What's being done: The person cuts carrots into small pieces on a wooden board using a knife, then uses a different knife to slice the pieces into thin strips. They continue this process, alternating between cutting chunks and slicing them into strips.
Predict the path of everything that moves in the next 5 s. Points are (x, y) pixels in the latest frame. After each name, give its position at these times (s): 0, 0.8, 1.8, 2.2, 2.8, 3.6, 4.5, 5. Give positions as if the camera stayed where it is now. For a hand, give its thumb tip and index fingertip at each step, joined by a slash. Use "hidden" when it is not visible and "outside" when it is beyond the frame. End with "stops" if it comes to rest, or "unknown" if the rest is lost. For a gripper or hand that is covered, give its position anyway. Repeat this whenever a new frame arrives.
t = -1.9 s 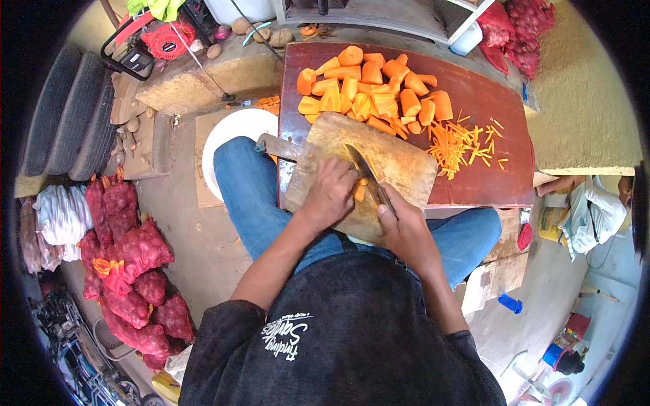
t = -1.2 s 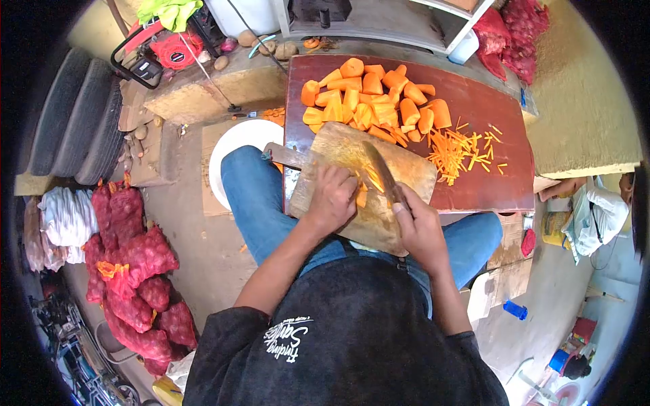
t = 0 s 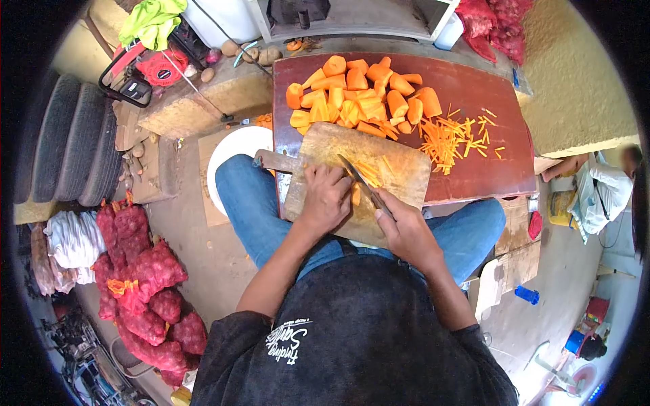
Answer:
cleaver with wooden handle: (365, 185) (375, 168) (378, 188) (371, 199) (361, 188) (360, 191) (466, 149) (475, 188)
left hand: (350, 190)/(351, 181) (351, 188)/(353, 179) (354, 201)/(353, 185) (357, 196)/(354, 187) (348, 198)/(352, 188) (345, 197)/(348, 192) (409, 161)/(408, 146) (467, 155)/(469, 132)
right hand: (378, 214)/(375, 191) (388, 194)/(387, 172) (391, 213)/(389, 192) (380, 229)/(379, 203) (372, 220)/(373, 191) (371, 219)/(372, 192) (471, 182)/(473, 160) (473, 216)/(472, 195)

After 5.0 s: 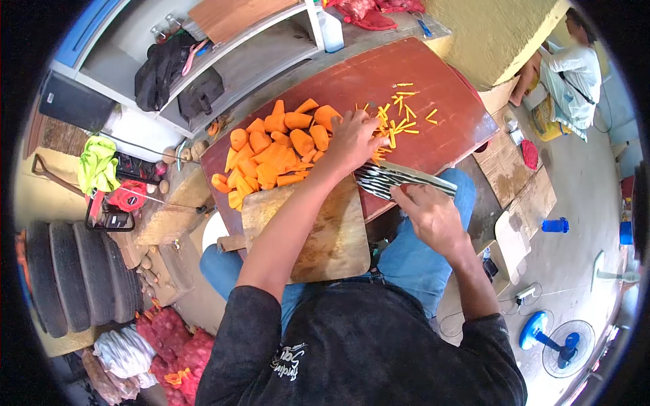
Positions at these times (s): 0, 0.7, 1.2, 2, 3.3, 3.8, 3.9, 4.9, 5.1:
cleaver with wooden handle: (400, 182) (397, 192) (378, 209) (344, 226) (320, 231) (329, 224) (327, 224) (301, 253) (301, 250)
peeled carrot chunk: hidden hidden hidden (280, 221) (288, 178) (284, 196) (284, 199) (283, 239) (284, 239)
left hand: (387, 148)/(379, 123) (380, 157)/(378, 133) (314, 140)/(310, 120) (283, 222)/(273, 210) (289, 184)/(278, 165) (287, 214)/(289, 191) (289, 215)/(291, 191) (287, 255)/(283, 238) (290, 254)/(285, 240)
right hand: (414, 210)/(398, 191) (407, 217)/(393, 199) (397, 238)/(396, 212) (363, 252)/(359, 229) (337, 250)/(331, 231) (349, 243)/(342, 230) (348, 241)/(340, 228) (329, 286)/(318, 254) (330, 282)/(319, 254)

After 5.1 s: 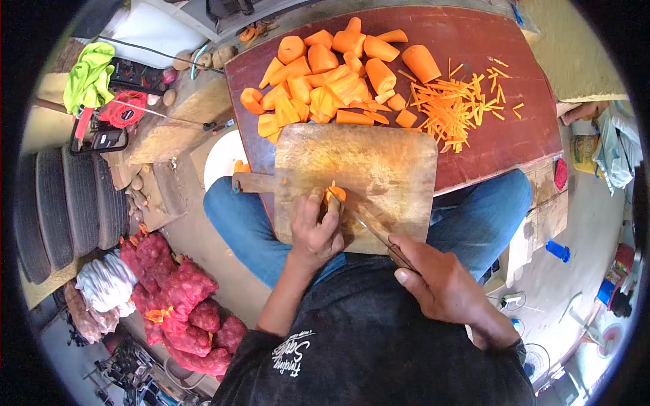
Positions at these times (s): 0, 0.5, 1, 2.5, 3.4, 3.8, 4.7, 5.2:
cleaver with wooden handle: (370, 226) (377, 227) (363, 217) (364, 219) (350, 210) (350, 220) (350, 223) (339, 219)
peeled carrot chunk: (335, 196) (334, 196) (331, 196) (332, 200) (330, 201) (328, 204) (326, 205) (325, 208)
left hand: (336, 216)/(339, 199) (340, 213)/(340, 201) (338, 216)/(340, 200) (332, 212)/(332, 202) (328, 213)/(326, 206) (330, 216)/(328, 205) (325, 217)/(324, 209) (325, 214)/(320, 212)
right hand: (400, 277)/(394, 237) (404, 276)/(399, 236) (387, 258)/(381, 222) (395, 265)/(388, 229) (379, 251)/(371, 218) (382, 268)/(376, 234) (373, 255)/(367, 229) (372, 260)/(365, 228)

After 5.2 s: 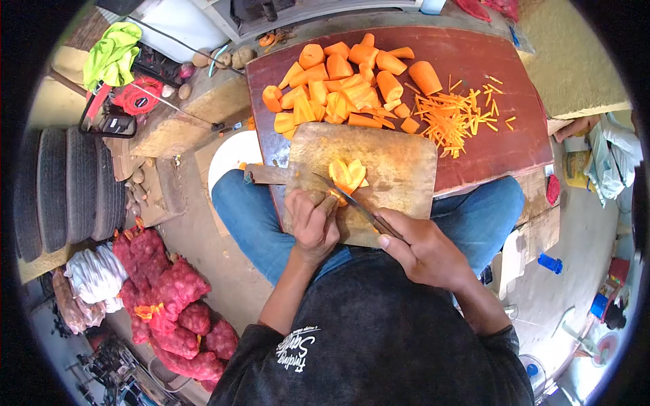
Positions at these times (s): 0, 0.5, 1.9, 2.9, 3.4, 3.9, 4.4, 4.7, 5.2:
cleaver with wooden handle: (352, 202) (359, 210) (359, 216) (373, 205) (332, 195) (373, 211) (377, 216) (377, 222) (364, 224)
peeled carrot chunk: (336, 198) (336, 196) (333, 201) (344, 213) (327, 208) (337, 197) stops
bunch of carrot slices: (347, 174) (347, 174) (347, 174) (334, 164) (350, 146) stops
left hand: (335, 205)/(332, 200) (334, 205)/(334, 201) (330, 205)/(325, 200) (344, 220)/(342, 208) (328, 215)/(322, 201) (343, 210)/(329, 193) (347, 205)/(335, 191) (344, 206)/(334, 195) (335, 206)/(332, 198)
right hand: (382, 241)/(375, 212) (379, 240)/(375, 219) (378, 244)/(378, 229) (390, 231)/(391, 219) (355, 221)/(350, 205) (388, 235)/(387, 227) (393, 248)/(390, 229) (396, 259)/(395, 238) (387, 267)/(387, 241)

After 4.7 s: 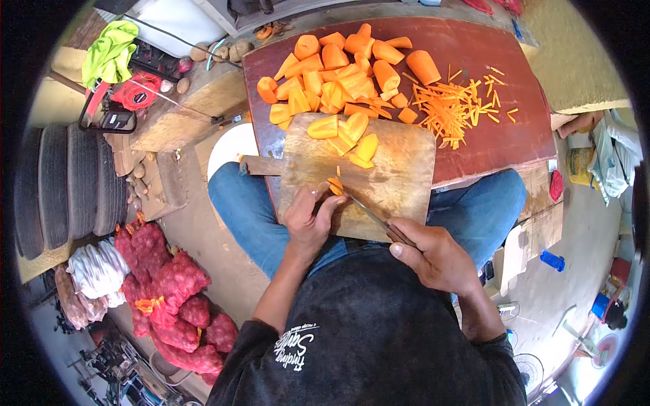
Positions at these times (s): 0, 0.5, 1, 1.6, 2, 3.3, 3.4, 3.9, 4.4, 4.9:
cleaver with wooden handle: (371, 213) (357, 215) (349, 200) (389, 176) (398, 212) (421, 157) (430, 156) (423, 172) stops
peeled carrot chunk: (335, 187) (334, 186) (334, 187) (342, 166) hidden hidden hidden hidden hidden hidden
bunch of carrot slices: (346, 135) (346, 135) (346, 135) (346, 135) (346, 135) (354, 139) (356, 138) (362, 140) (367, 151) (354, 145)
left hand: (339, 197)/(328, 186) (330, 197)/(326, 189) (334, 196)/(327, 187) (347, 177)/(338, 163) (339, 166)/(341, 154) (362, 156)/(357, 138) (359, 154)/(356, 139) (362, 143)/(367, 121) (371, 106)/(374, 93) (371, 150)/(384, 132)
right hand: (390, 251)/(389, 230) (381, 260)/(381, 234) (369, 233)/(368, 210) (408, 217)/(411, 190) (417, 252)/(419, 226) (455, 170)/(434, 177) (457, 170)/(437, 174) (452, 173)/(433, 165) stops

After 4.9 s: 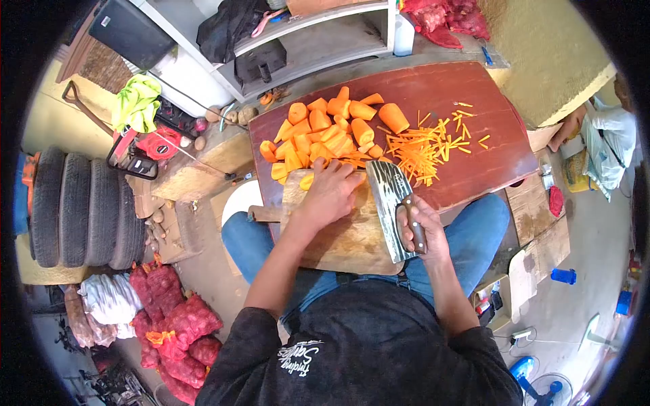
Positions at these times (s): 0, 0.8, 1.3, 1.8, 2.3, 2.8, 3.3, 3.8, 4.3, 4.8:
cleaver with wooden handle: (392, 206) (354, 237) (343, 222) (343, 242) (331, 233) (335, 238) (329, 236) (327, 237) (331, 242) (321, 233)
bunch of carrot slices: (329, 190) (300, 177) stops
flat carrot slice: hidden (316, 237) (327, 230) (332, 231) (333, 237) (331, 233) hidden hidden hidden hidden
left hand: (351, 195)/(360, 180) (315, 247)/(311, 234) (333, 245)/(329, 233) (333, 247)/(331, 233) (332, 246)/(333, 231) (332, 247)/(333, 234) (332, 249)/(334, 235) (329, 246)/(329, 236) stops
right hand: (414, 206)/(407, 203) (377, 258)/(367, 232) (366, 249)/(360, 224) (365, 274)/(359, 245) (356, 258)/(348, 236) (357, 267)/(351, 243) (351, 262)/(344, 241) (350, 262)/(342, 239) (351, 269)/(343, 247) (343, 259)/(335, 239)

